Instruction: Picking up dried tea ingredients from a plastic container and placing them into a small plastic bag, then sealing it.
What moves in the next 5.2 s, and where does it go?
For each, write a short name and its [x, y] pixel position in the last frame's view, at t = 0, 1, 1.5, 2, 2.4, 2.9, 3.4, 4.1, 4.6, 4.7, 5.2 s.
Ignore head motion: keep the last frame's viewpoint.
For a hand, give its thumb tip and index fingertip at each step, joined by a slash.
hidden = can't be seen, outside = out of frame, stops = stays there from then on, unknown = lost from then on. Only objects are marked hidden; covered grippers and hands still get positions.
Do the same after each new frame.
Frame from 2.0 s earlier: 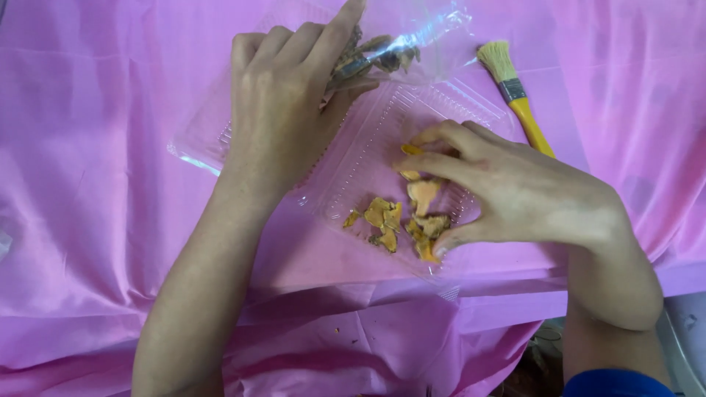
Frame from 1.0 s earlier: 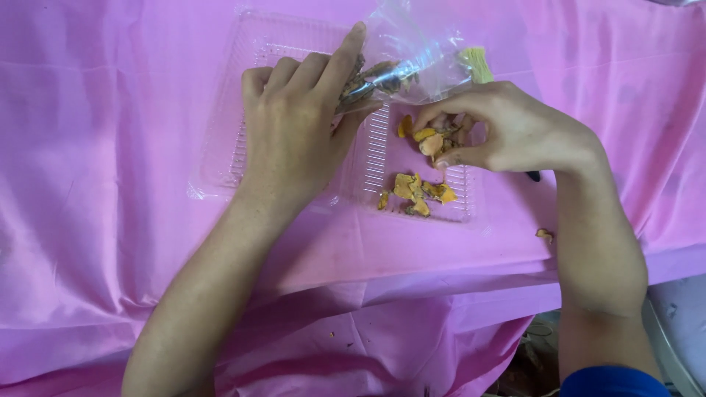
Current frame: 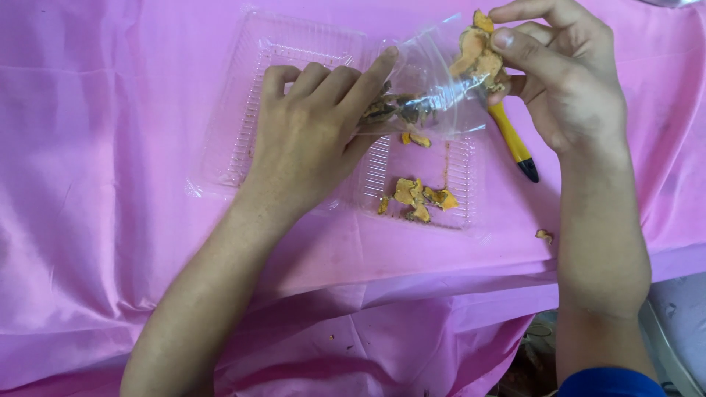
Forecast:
small clear zip bag: [421, 94] [373, 52] [307, 53] [347, 59] [350, 59] [361, 57] [383, 61] [432, 97] [439, 95] [439, 99] [439, 92]
bunch of dried yellow slices: [477, 55] [391, 44] hidden hidden hidden hidden hidden hidden hidden hidden hidden
bunch of dried yellow slices: [411, 197] [411, 197] [411, 197] [411, 197] [433, 173] [436, 186] [482, 122] [517, 59] [479, 76] [474, 79] [461, 94]
left hand: [402, 120]/[390, 56] [389, 85]/[324, 39] [353, 48]/[271, 33] [372, 85]/[285, 31] [373, 83]/[290, 37] [377, 89]/[297, 15] [383, 104]/[320, 15] [415, 148]/[394, 59] [413, 138]/[410, 66] [409, 140]/[408, 69] [415, 136]/[403, 56]
right hand: [497, 36]/[495, 21] [512, 49]/[489, 29] [435, 214]/[393, 145] [452, 128]/[425, 127] [444, 204]/[398, 155] [446, 201]/[424, 203] [503, 135]/[470, 115] [517, 72]/[541, 40] [474, 85]/[480, 60] [471, 80]/[470, 63] [498, 87]/[475, 28]

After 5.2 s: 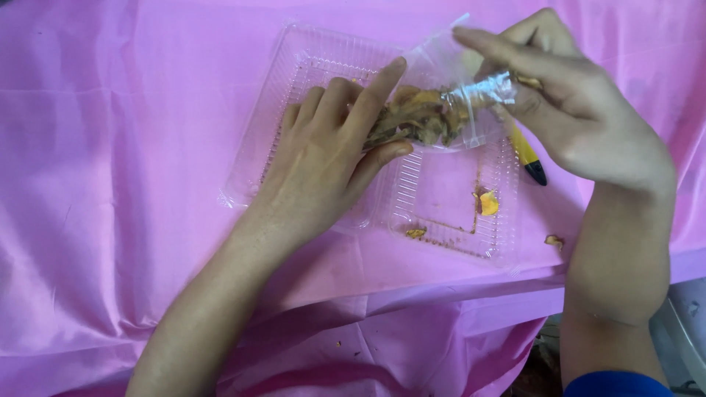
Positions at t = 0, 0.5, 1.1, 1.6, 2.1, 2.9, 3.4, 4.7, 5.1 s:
small clear zip bag: [432, 101] [430, 95] [274, 52] [245, 48] [432, 85] [436, 78] [377, 65] [407, 44] [360, 171]
single dried orange slice: [488, 203] [488, 203] [488, 203] [492, 202] [606, 10] hidden hidden hidden hidden
left hand: [410, 147]/[394, 66] [405, 137]/[380, 59] [265, 48]/[232, 0] [252, 54]/outside [407, 133]/[379, 41] [407, 126]/[357, 32] [405, 129]/[331, 14] [410, 169]/[349, 20] [394, 135]/[405, 92]
right hand: [495, 94]/[467, 35] [495, 54]/[514, 52] [516, 159]/[484, 123] [497, 205]/[490, 206] outside/[616, 21] [458, 99]/[471, 24] [402, 110]/[395, 96] [486, 47]/[517, 67] [449, 143]/[508, 195]

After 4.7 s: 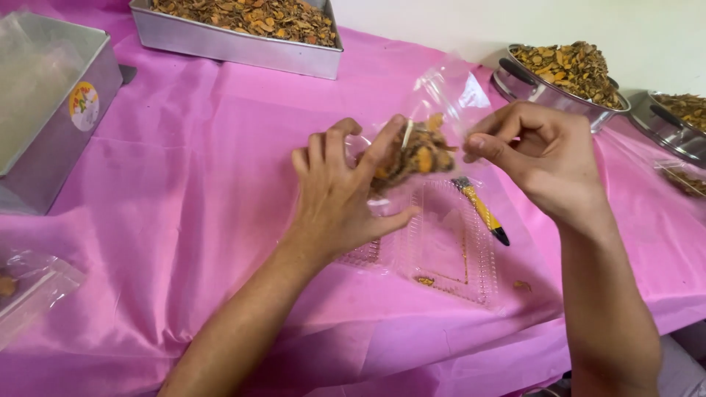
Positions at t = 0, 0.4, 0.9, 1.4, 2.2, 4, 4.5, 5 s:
small clear zip bag: [425, 138] [399, 204] [409, 212] [429, 201] [443, 202] hidden [241, 159] [241, 159]
left hand: [418, 216]/[396, 122] [426, 179]/[431, 158] [412, 172]/[412, 177] [429, 168]/[432, 165] [459, 188]/[450, 171] [296, 146]/[306, 120] unknown
right hand: [468, 143]/[486, 154] [453, 188]/[488, 216] [417, 194]/[416, 185] [450, 176]/[448, 179] [480, 181]/[477, 183] [482, 378]/[481, 366] unknown

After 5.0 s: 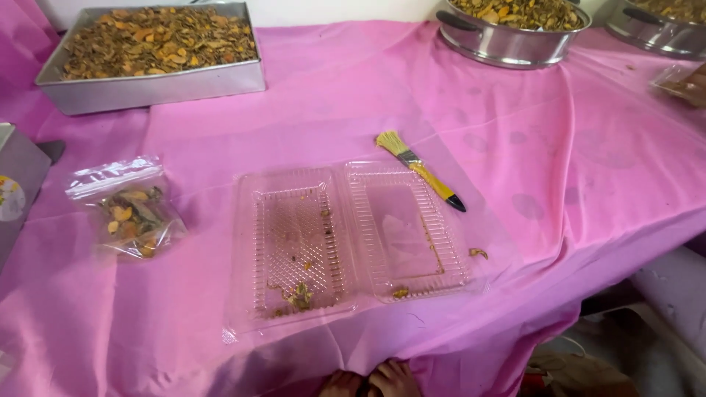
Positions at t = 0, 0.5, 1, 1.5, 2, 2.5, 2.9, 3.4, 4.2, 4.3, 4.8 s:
clear plastic clamshell container: [349, 237] [349, 237] [342, 233] [364, 222] [359, 212] stops
left hand: [368, 386]/[362, 380] [358, 369]/[355, 374] [355, 364]/[353, 369] [354, 365]/[353, 367] [354, 368]/[353, 369] [354, 368]/[352, 373] stops
right hand: [371, 387]/[372, 381] [353, 306]/[353, 274] [397, 272]/[354, 247] [399, 269]/[377, 243] [385, 266]/[368, 232] [384, 264]/[365, 234] stops

